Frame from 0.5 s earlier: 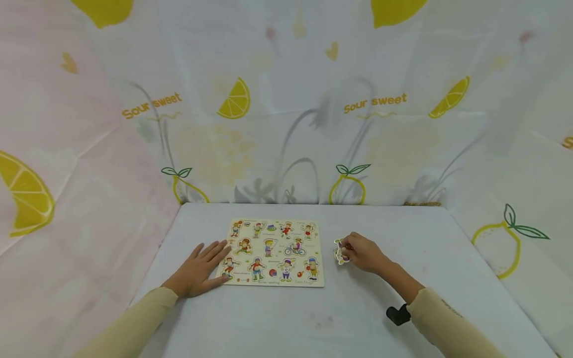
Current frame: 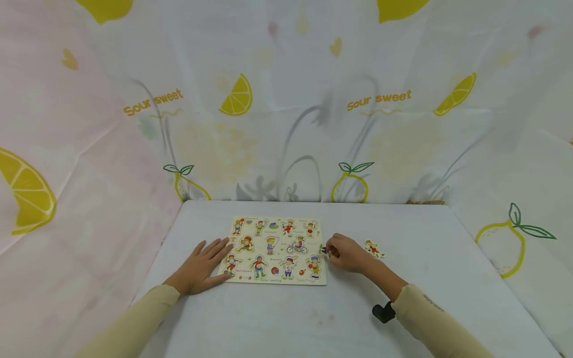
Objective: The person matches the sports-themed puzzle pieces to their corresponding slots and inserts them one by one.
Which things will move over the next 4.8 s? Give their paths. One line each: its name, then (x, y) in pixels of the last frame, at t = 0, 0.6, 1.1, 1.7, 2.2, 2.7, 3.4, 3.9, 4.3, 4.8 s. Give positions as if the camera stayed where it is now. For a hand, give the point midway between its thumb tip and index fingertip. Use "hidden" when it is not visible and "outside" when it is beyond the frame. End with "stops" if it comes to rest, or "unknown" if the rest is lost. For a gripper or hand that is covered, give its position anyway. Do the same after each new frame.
puzzle piece of child in purple shorts: (326, 251) (312, 264) (288, 267) stops
puzzle piece of yellow-haired child in purple shirt: (346, 254) (346, 254) (346, 254) (346, 254) (346, 254) (346, 254) (346, 254) (346, 253) (345, 254) (325, 239)
right hand: (324, 255) (306, 261) (282, 267) (280, 270) (275, 264) (314, 248) (339, 240) (341, 253) (342, 255) (321, 244)

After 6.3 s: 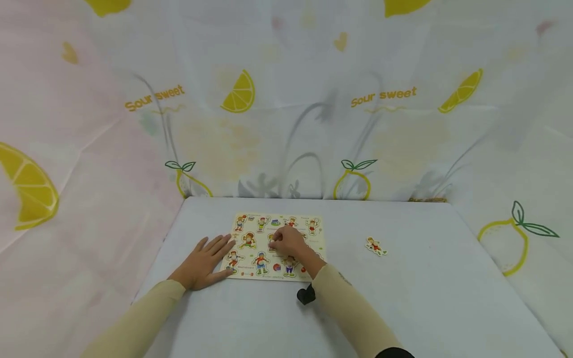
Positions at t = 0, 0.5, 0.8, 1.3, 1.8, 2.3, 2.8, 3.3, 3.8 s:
puzzle piece of soccer player in red: (376, 247) (376, 247) (376, 247) (376, 247) (376, 248) (368, 240) (315, 228) (292, 227) (290, 226)
right hand: (266, 245) (286, 235) (305, 239) (348, 235) (370, 247) (363, 237) (310, 224) (287, 224) (285, 225)

